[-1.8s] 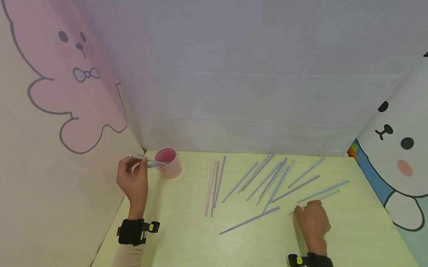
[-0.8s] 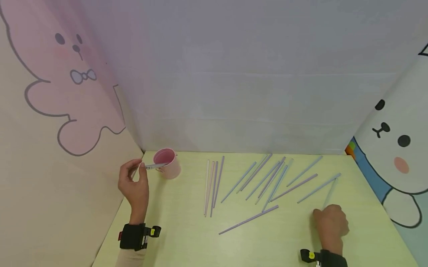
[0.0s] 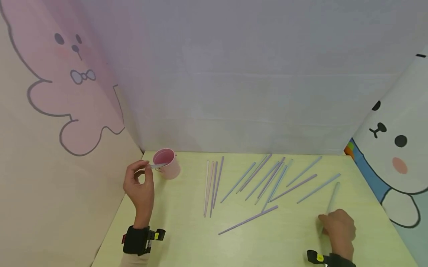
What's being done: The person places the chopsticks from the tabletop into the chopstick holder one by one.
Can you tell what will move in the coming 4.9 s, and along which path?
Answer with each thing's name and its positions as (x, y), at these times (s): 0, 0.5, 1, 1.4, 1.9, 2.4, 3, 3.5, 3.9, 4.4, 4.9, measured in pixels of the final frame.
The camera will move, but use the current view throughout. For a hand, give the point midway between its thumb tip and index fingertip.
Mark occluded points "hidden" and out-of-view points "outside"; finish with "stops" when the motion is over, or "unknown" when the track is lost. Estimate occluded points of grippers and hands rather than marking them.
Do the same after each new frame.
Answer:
pale green chopstick: (330, 207) (317, 198) (298, 188) (280, 186) (264, 183) (247, 183) (228, 194) (227, 194) (217, 192) (197, 182) (160, 164)
left hand: (147, 164) (161, 167) (173, 171) (186, 177) (195, 180) (206, 181) (217, 181) (219, 183) (208, 181) (186, 175) (146, 161)
right hand: (325, 220) (315, 212) (297, 204) (282, 203) (268, 199) (253, 199) (235, 206) (233, 206) unknown

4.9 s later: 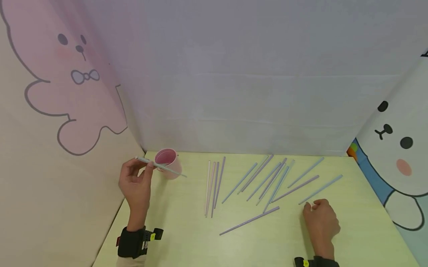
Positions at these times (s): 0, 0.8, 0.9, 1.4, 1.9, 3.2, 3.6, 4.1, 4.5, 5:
pale green chopstick: (161, 166) (146, 162) (147, 162) (143, 159) (150, 164) (156, 166) hidden hidden hidden hidden
blue chopstick: (321, 190) (321, 190) (321, 190) (321, 190) (321, 190) (330, 204) (325, 200) (299, 189) (279, 187) (251, 188)
left hand: (147, 163) (134, 161) (137, 162) (128, 159) (139, 164) (151, 169) (163, 172) (179, 175) (186, 179) (203, 185)
right hand: (313, 204) (314, 204) (315, 204) (316, 204) (312, 200) (328, 220) (323, 217) (300, 207) (281, 204) (259, 208)

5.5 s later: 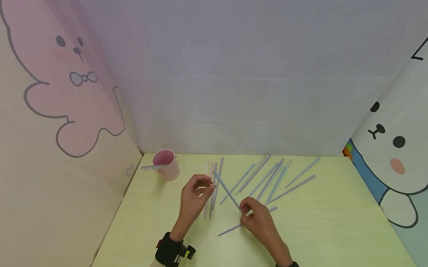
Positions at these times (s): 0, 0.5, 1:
blue chopstick: (230, 195) (224, 198) (216, 195)

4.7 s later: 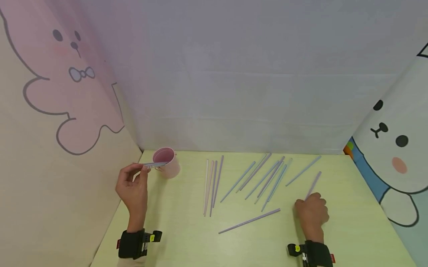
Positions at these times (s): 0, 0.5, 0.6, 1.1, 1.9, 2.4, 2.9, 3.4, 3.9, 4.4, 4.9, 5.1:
purple chopstick: (308, 195) (316, 200) (316, 201) (315, 205) (303, 191) (288, 186) (269, 184) (249, 184) (232, 190) (227, 191) (219, 188) (207, 183)
left hand: (143, 167) (153, 171) (156, 171) (164, 173) (177, 177) (186, 180) (196, 180) (216, 182) (222, 182) (221, 182) (211, 179) (198, 175)
right hand: (308, 203) (315, 210) (316, 211) (314, 216) (301, 204) (287, 198) (270, 196) (252, 198) (238, 203) (234, 205) (251, 196) (273, 190)

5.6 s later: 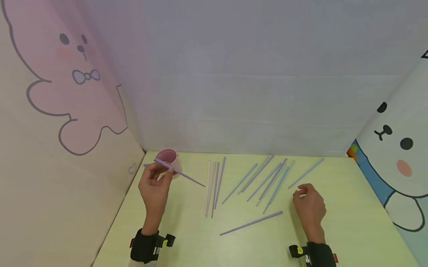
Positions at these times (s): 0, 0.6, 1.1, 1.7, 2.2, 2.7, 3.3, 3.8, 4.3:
purple chopstick: (180, 172) (139, 161) (140, 161) (149, 165) (153, 165) hidden hidden hidden hidden
blue chopstick: (306, 173) (306, 173) (306, 173) (306, 173) (311, 177) (314, 180) (318, 184) (316, 191) (304, 189)
left hand: (168, 168) (124, 160) (126, 161) (137, 165) (137, 167) (138, 170) (145, 172) (157, 173) (179, 176)
right hand: (298, 190) (297, 188) (298, 187) (298, 186) (309, 194) (315, 198) (319, 202) (319, 209) (306, 206)

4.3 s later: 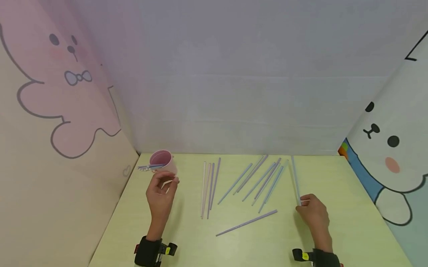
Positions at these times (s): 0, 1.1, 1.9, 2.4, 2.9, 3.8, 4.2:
blue chopstick: (298, 187) (265, 190) (261, 192) (259, 193) (258, 193) (249, 188) (225, 191)
left hand: (174, 177) (186, 183) (186, 184) (187, 185) (187, 186) (190, 187) (194, 186)
right hand: (300, 204) (279, 204) (275, 207) (274, 207) (273, 208) (262, 205) (242, 208)

